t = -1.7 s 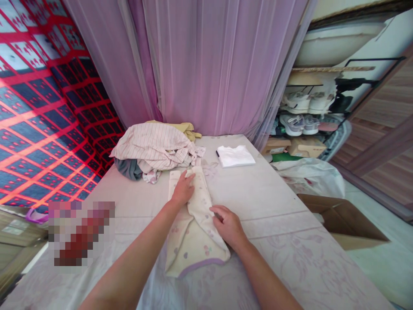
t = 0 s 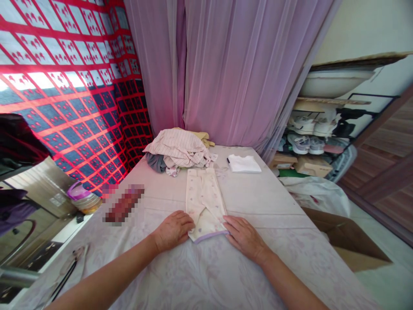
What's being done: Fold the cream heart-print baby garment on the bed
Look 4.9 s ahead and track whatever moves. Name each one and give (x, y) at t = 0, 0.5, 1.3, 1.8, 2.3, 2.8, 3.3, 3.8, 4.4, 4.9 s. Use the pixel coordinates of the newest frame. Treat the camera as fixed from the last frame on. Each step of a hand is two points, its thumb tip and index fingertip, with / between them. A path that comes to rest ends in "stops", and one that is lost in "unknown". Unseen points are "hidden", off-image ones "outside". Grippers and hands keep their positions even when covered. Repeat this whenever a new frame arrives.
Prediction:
cream heart-print baby garment: (205, 204) (205, 190) (203, 188) (202, 194) (202, 198) (202, 195) (203, 194) (202, 190) stops
left hand: (190, 233)/(196, 230) (191, 194)/(194, 195) (194, 192)/(188, 184) (188, 198)/(183, 185) (193, 196)/(194, 191) (191, 191)/(191, 188) (190, 189)/(188, 181) (195, 195)/(195, 187) (198, 202)/(196, 191) (195, 201)/(192, 190)
right hand: (228, 234)/(222, 228) (222, 189)/(220, 191) (218, 192)/(222, 182) (216, 201)/(218, 191) (217, 207)/(215, 199) (219, 196)/(218, 195) (218, 193)/(220, 184) (210, 198)/(208, 188) (201, 209)/(198, 197) (209, 204)/(205, 195)

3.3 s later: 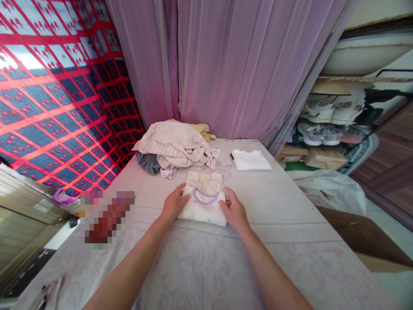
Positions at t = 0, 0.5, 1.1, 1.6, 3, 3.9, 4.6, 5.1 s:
cream heart-print baby garment: (204, 200) (203, 196) (203, 196) (203, 196) (200, 220) (200, 225) (200, 237) (199, 236)
left hand: (189, 195)/(186, 184) (195, 204)/(195, 192) (198, 211)/(196, 196) (194, 209)/(192, 195) (181, 194)/(184, 205) (194, 181)/(193, 181) (192, 200)/(194, 198) (180, 201)/(187, 201)
right hand: (222, 200)/(224, 188) (212, 207)/(210, 193) (203, 220)/(199, 205) (212, 214)/(207, 203) (228, 192)/(223, 199) (218, 187)/(216, 181) (224, 204)/(216, 205) (227, 208)/(216, 206)

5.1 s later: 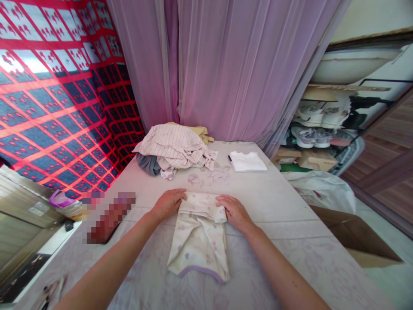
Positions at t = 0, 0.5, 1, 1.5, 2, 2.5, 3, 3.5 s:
left hand: (180, 201)/(187, 201) (181, 195)/(186, 192) (178, 195)/(185, 193) (199, 203)/(200, 192) (181, 195)/(181, 196) (187, 196)/(183, 197) (187, 192)/(183, 194) (188, 196)/(191, 187)
right hand: (225, 207)/(216, 206) (224, 200)/(216, 195) (231, 201)/(220, 195) (205, 206)/(204, 193) (229, 202)/(226, 197) (220, 201)/(220, 196) (223, 207)/(220, 198) (206, 206)/(204, 194)

